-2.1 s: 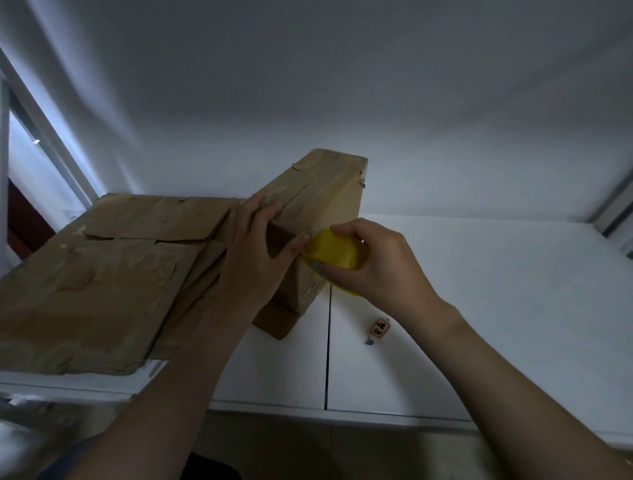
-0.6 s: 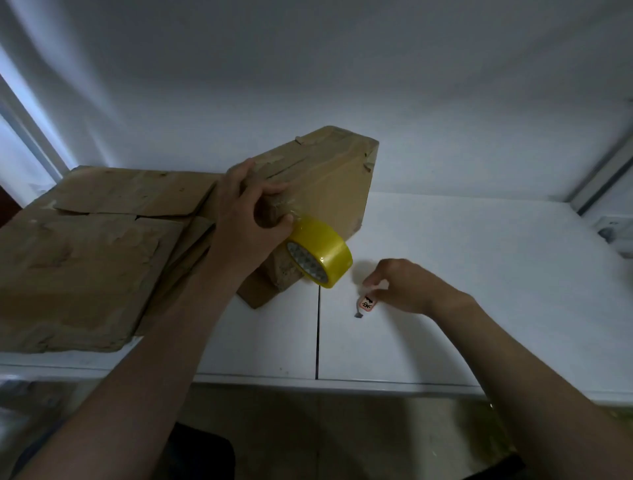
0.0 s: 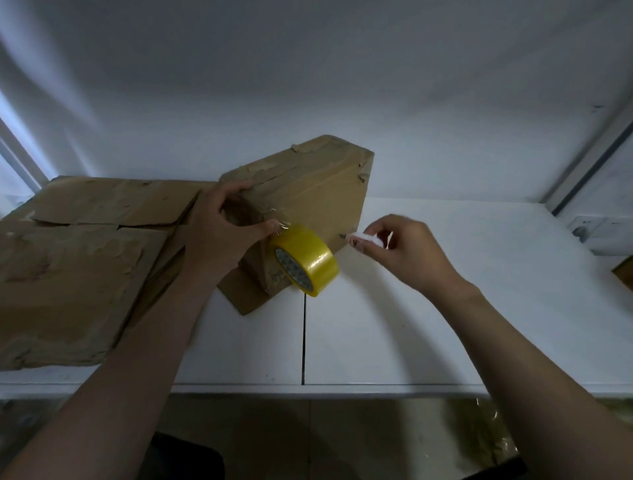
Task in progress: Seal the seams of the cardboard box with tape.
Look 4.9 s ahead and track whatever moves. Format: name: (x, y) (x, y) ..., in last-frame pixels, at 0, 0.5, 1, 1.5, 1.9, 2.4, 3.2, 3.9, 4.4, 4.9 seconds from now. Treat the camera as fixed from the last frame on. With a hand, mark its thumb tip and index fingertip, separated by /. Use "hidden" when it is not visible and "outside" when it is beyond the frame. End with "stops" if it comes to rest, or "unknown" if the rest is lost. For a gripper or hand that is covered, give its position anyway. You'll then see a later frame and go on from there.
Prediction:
narrow brown cardboard box: (302, 203) (378, 252) (381, 239) stops
yellow tape roll: (305, 259) (331, 306) (335, 302) (336, 312) (334, 311) (323, 319) (297, 309) (271, 276) (275, 275) (287, 282)
small white box cutter: (364, 240) (348, 197) (335, 235) (330, 246) (332, 248) (364, 239) (370, 313) (365, 320) stops
left hand: (277, 223)/(254, 183) (323, 252)/(316, 199) (325, 266)/(315, 266) (327, 272)/(321, 262) (325, 269)/(321, 262) (321, 277)/(311, 265) (302, 274)/(288, 261) (277, 243)/(260, 225) (280, 242)/(266, 228) (286, 252)/(276, 235)
right hand: (355, 241)/(368, 242) (346, 201)/(348, 168) (333, 243)/(335, 227) (328, 253)/(326, 232) (328, 255)/(319, 239) (355, 242)/(352, 230) (371, 311)/(385, 315) (338, 193)/(327, 197) (311, 237)/(317, 196) (313, 215)/(317, 190)

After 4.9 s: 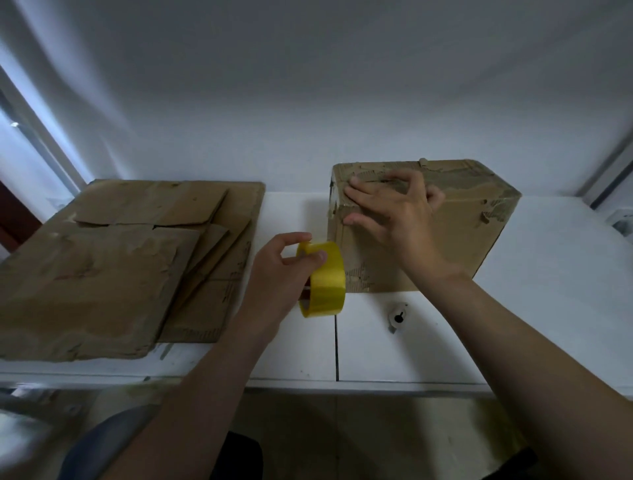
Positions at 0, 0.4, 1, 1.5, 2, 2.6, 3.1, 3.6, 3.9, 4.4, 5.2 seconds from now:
yellow tape roll: (322, 279) (321, 278) (347, 281) (354, 284) (349, 290) (346, 293) (346, 283) (348, 284) (345, 289) (338, 281) (316, 301)
left hand: (322, 249)/(311, 232) (325, 256)/(317, 235) (344, 266)/(341, 237) (340, 261)/(320, 256) (342, 255)/(340, 245) (335, 248)/(333, 253) (345, 249)/(342, 254) (343, 257)/(331, 230) (350, 261)/(341, 231) (344, 265)/(332, 239) (320, 251)/(320, 239)
right hand: (347, 212)/(350, 186) (370, 209)/(362, 170) (353, 242)/(355, 246) (353, 235)/(352, 242) (350, 238)/(351, 245) (346, 242)/(342, 204) (351, 254)/(344, 242) (356, 248)/(354, 249) (351, 255)/(348, 260) (344, 251)/(346, 247) (416, 225)/(406, 216)

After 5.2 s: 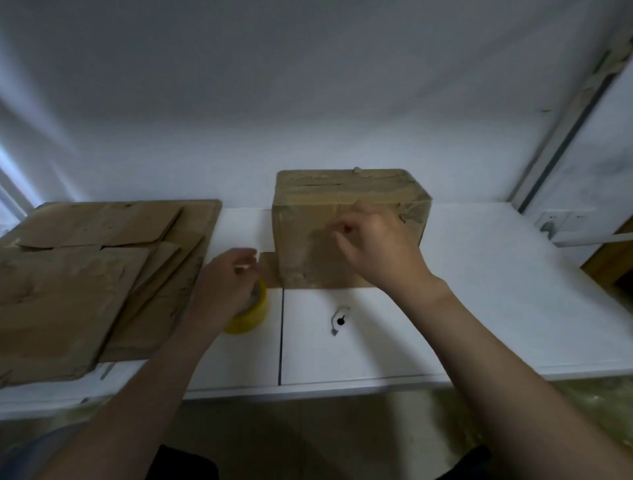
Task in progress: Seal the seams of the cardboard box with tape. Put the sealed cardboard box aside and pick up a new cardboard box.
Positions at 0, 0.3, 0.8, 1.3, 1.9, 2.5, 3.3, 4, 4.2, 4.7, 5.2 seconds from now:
narrow brown cardboard box: (348, 228) (348, 230) (356, 193) (351, 184) (351, 206) (352, 233) (476, 211) (550, 200) (548, 189) (538, 193) (538, 193)
left hand: (259, 261)/(259, 250) (286, 182)/(275, 181) (294, 201)/(281, 161) (292, 219)/(262, 177) (308, 211)/(272, 173) (307, 215)/(295, 187) (412, 190)/(401, 153) (444, 197)/(438, 173) (445, 199)/(439, 175) (371, 200)/(365, 174) (184, 256)/(171, 218)
right hand: (337, 233)/(329, 225) (415, 187)/(421, 170) (408, 189)/(428, 166) (403, 225)/(440, 172) (404, 216)/(434, 153) (391, 228)/(401, 182) (480, 206)/(528, 189) (564, 207)/(564, 192) (577, 209)/(571, 192) (477, 216)/(495, 180) (291, 247)/(308, 210)

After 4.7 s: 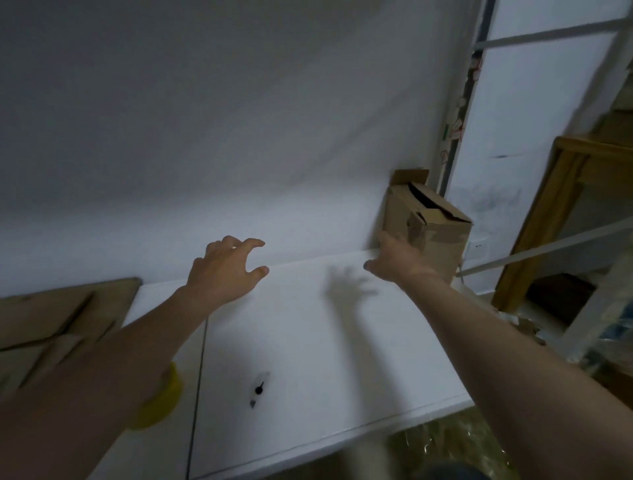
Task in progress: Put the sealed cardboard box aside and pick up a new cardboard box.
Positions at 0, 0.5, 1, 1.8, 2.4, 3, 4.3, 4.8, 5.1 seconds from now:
yellow tape roll: (156, 396) (156, 396) (135, 397) (192, 361) stops
wide brown cardboard box: (35, 341) (35, 341) outside outside outside outside (67, 299) (66, 256) (101, 261)
left hand: (268, 265)/(262, 241) (49, 359)/(45, 317) (3, 432)/outside outside outside outside outside outside outside
right hand: (367, 265)/(379, 232) (182, 325)/(205, 284) (102, 412)/(117, 361) (118, 383)/(128, 347) (54, 408)/(67, 378) (24, 416)/(34, 393) outside/(74, 355) (63, 316)/(54, 337) (86, 232)/(94, 240)

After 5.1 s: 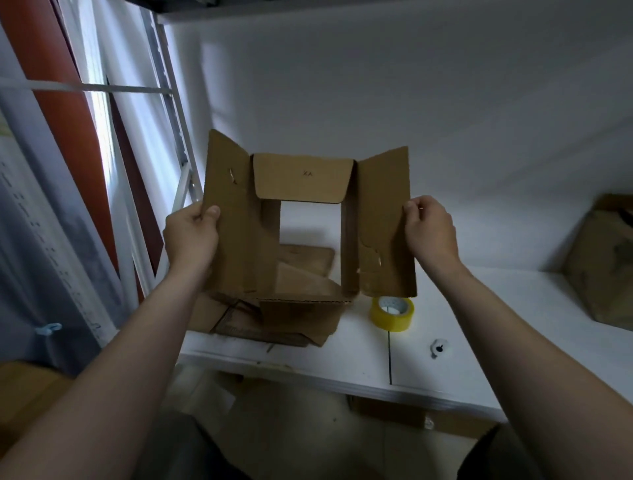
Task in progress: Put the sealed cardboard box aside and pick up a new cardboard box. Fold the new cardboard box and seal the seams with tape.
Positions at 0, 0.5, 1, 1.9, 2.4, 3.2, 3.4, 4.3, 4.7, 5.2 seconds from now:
wide brown cardboard box: (309, 233) (298, 262) (300, 266) (294, 261) (303, 282) (321, 287) (334, 294) (359, 318) (360, 318) (367, 322)
left hand: (213, 207)/(225, 208) (220, 234)/(230, 231) (236, 240)/(249, 237) (274, 277)/(266, 248) (298, 274)/(284, 262) (304, 255)/(282, 225) (313, 268)/(286, 240) (341, 302)/(317, 274) (339, 306)/(324, 279) (368, 307)/(362, 297)
right hand: (410, 200)/(404, 206) (339, 309)/(369, 248) (340, 292)/(370, 227) (297, 288)/(308, 261) (311, 276)/(316, 262) (309, 341)/(331, 282) (358, 352)/(358, 291) (399, 352)/(390, 302) (386, 355)/(381, 306) (443, 298)/(425, 292)

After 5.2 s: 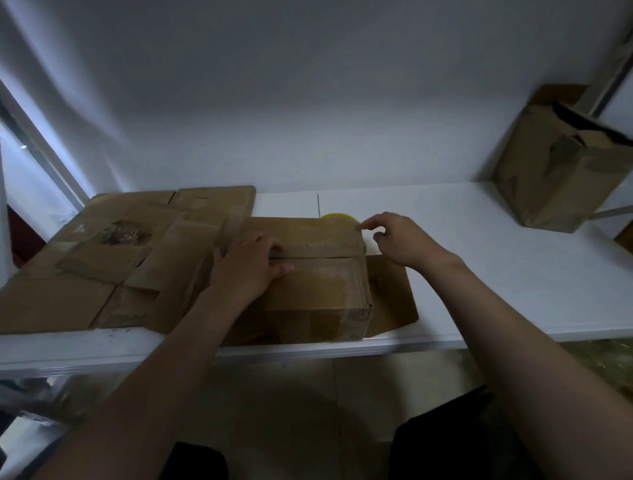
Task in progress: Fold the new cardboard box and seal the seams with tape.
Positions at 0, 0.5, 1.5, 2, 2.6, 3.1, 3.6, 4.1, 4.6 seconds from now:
yellow tape roll: (337, 218) (345, 212) (277, 211) (283, 212) (287, 221) (279, 231) (275, 231) (285, 233) (284, 236)
wide brown cardboard box: (295, 279) (295, 274) (283, 281) stops
left hand: (293, 262)/(285, 248) (300, 265)/(286, 248) (294, 245)/(280, 218) (289, 229)/(282, 233) (274, 223)/(278, 230) (260, 226)/(269, 237) (243, 218)/(237, 221) (213, 220)/(205, 223) (175, 232)/(168, 233)
right hand: (382, 234)/(362, 229) (373, 241)/(351, 225) (300, 208)/(308, 220) (307, 203)/(315, 185) (319, 219)/(303, 195) (304, 233)/(294, 203) (323, 233)/(285, 206) (324, 228)/(289, 207) (321, 232)/(287, 212)

